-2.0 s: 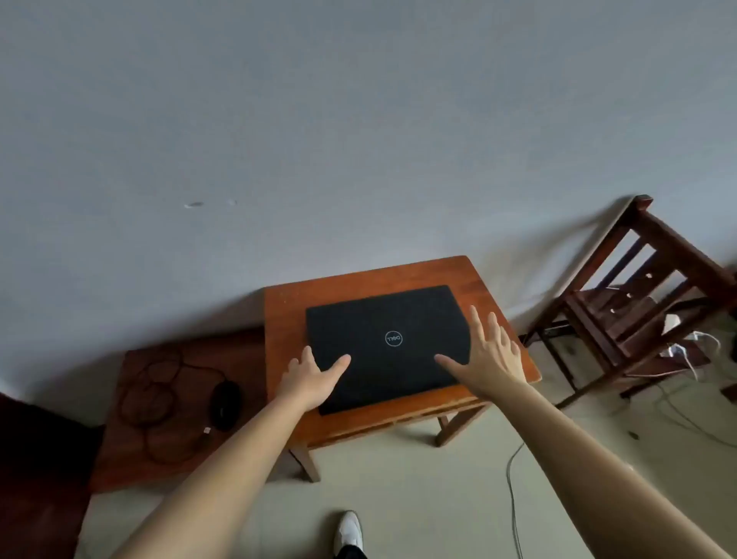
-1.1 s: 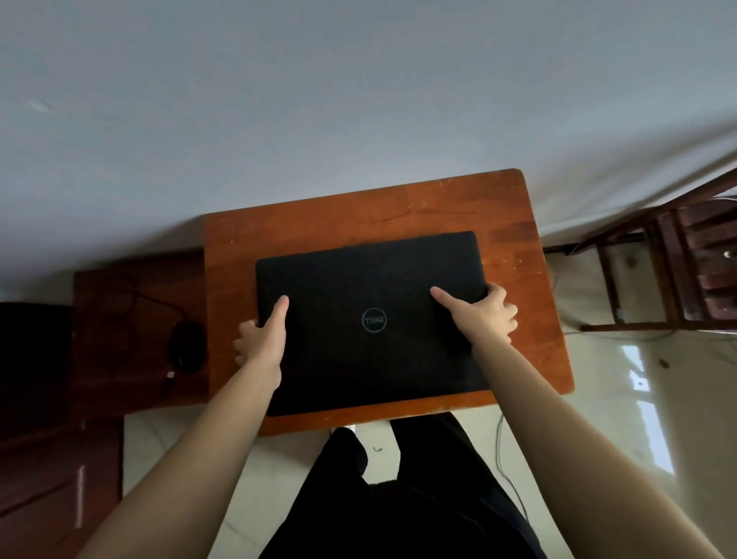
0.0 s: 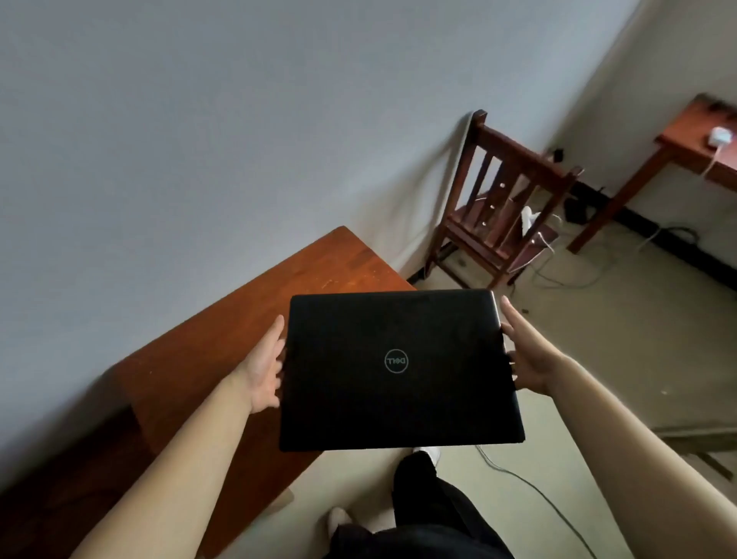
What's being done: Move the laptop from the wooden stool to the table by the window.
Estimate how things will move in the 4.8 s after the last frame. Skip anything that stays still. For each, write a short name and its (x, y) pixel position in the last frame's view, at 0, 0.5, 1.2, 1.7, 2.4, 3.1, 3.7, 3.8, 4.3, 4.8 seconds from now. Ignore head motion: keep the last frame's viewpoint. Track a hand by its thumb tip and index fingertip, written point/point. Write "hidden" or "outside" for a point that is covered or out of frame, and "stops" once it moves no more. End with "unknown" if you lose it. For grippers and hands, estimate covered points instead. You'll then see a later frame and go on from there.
black Dell laptop: (397, 369) (588, 376) outside outside outside outside outside outside outside outside
left hand: (285, 314)/(293, 338) (514, 276)/(484, 292) (707, 211)/(672, 237) outside outside outside outside outside outside outside
right hand: (499, 293)/(488, 320) outside/(714, 376) outside outside outside outside outside outside outside outside

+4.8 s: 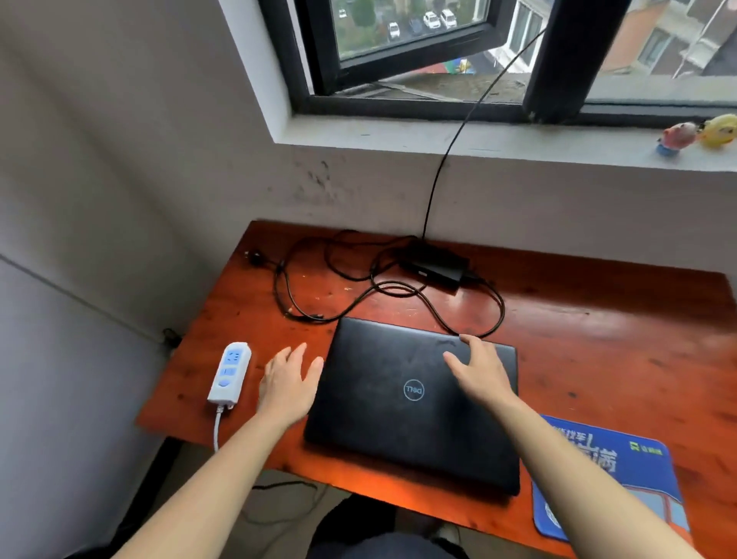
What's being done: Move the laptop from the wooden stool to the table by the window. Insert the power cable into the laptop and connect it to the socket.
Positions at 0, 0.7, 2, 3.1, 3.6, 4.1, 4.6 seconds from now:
black power cable with adapter: (394, 274) (394, 274) (376, 270) (373, 268) (361, 262) stops
left hand: (315, 357)/(301, 343) (289, 323)/(288, 305) (309, 333)/(317, 326) (311, 331)/(325, 324) (267, 285)/(276, 263) (239, 278)/(242, 254) (232, 327)/(229, 312)
right hand: (445, 355)/(461, 339) (348, 329)/(361, 316) (370, 328)/(380, 324) (369, 327)/(380, 325) (355, 312)/(368, 311) (355, 314)/(366, 307) (263, 270)/(271, 242)

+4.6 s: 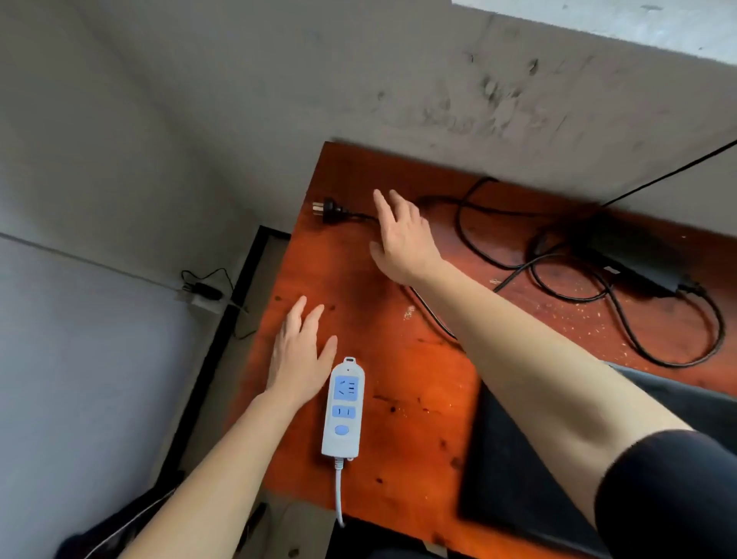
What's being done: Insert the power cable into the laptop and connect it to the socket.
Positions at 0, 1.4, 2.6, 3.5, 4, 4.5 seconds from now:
white power strip with blue sockets: (344, 409) (433, 401) (491, 381) (525, 395) (535, 376) (530, 354)
black power cable with adapter: (547, 256) (681, 334) (672, 326) (679, 316) (688, 325) (681, 317)
left hand: (333, 335)/(320, 306) (463, 440)/(392, 396) (522, 445)/(474, 364) (535, 462)/(555, 376) (570, 453)/(584, 372) (536, 436)/(560, 341)
right hand: (374, 245)/(382, 196) (614, 475)/(581, 408) (664, 443)/(606, 422) (628, 399)/(633, 408) (633, 367)/(660, 405) (608, 364)/(616, 395)

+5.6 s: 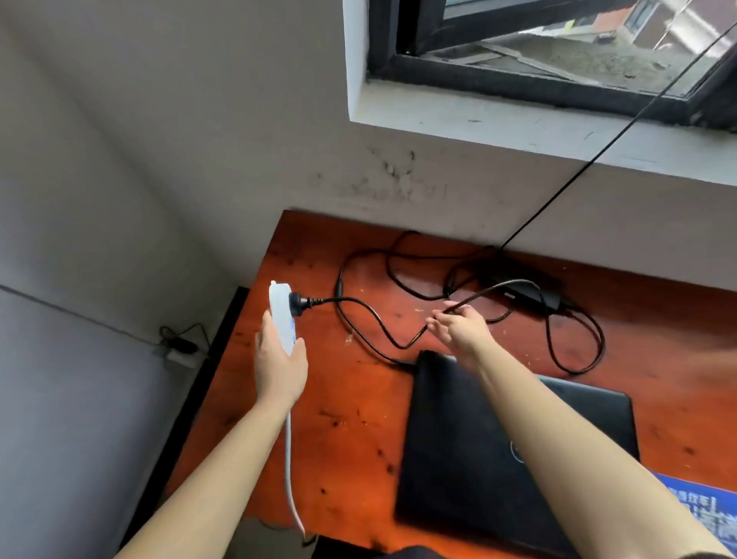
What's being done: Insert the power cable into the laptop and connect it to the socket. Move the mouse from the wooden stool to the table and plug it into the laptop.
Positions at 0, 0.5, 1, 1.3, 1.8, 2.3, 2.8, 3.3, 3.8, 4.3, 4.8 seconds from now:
white power strip with blue sockets: (282, 317) (300, 328) (304, 324) stops
black power cable with adapter: (466, 294) (466, 301) (500, 290) stops
left hand: (297, 339)/(269, 312) (321, 351)/(286, 316) (317, 315)/(286, 277) (251, 456)/(180, 396) unknown
right hand: (435, 323)/(442, 309) (428, 315)/(446, 305) (453, 276)/(466, 246) (413, 322)/(419, 266) unknown

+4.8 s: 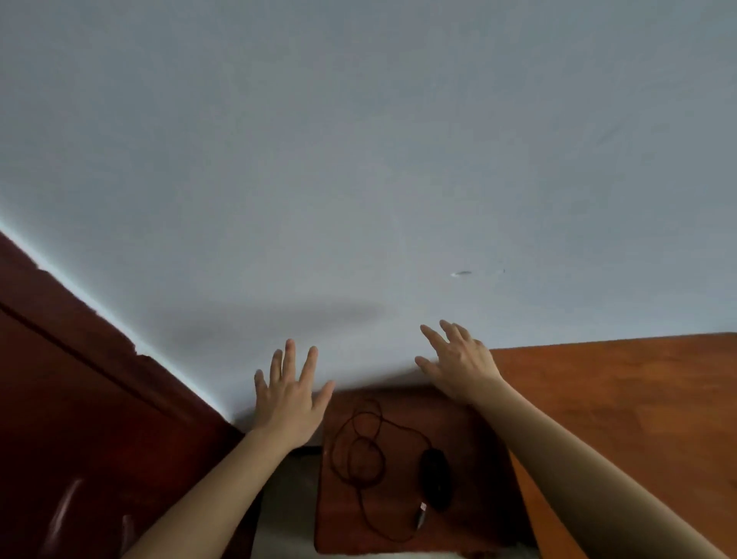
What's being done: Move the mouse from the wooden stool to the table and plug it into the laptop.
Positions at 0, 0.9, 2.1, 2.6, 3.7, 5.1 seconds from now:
black wired mouse: (435, 478) (435, 478) (431, 488) (464, 414) hidden hidden
left hand: (330, 379)/(310, 345) (383, 497)/(362, 481) (324, 506)/(326, 502) (305, 369)/(311, 366) unknown
right hand: (418, 355)/(426, 321) (429, 473)/(452, 444) (420, 507)/(446, 464) (440, 432)/(483, 384) unknown

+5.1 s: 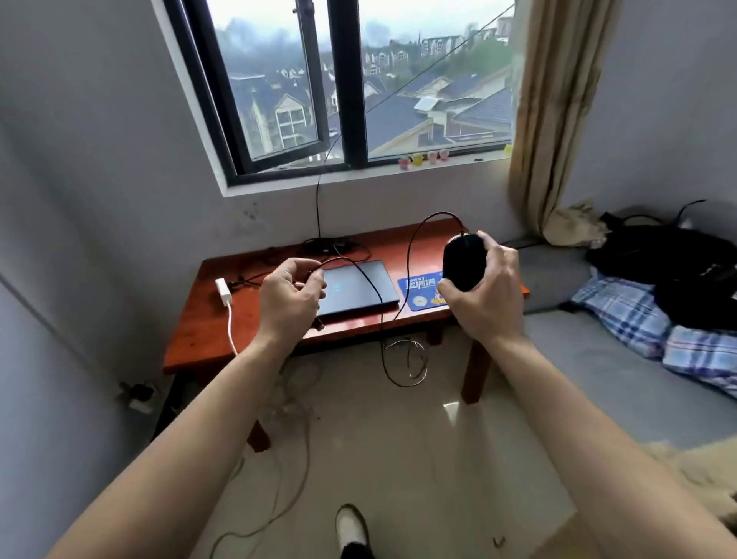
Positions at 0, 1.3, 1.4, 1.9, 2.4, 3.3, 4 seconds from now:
black wired mouse: (463, 262) (450, 140) (446, 163) (427, 265) (426, 271) hidden (418, 273)
left hand: (319, 271)/(322, 269) (392, 147)/(394, 144) (393, 173)/(394, 170) (387, 263)/(389, 261) (375, 258)/(376, 258) (308, 240)/(312, 242) (258, 270)/(262, 269)
right hand: (443, 281)/(479, 236) (442, 151)/(458, 137) (439, 175)/(453, 162) (421, 273)/(432, 268) (419, 279)/(435, 271) (342, 215)/(342, 212) (300, 238)/(308, 236)

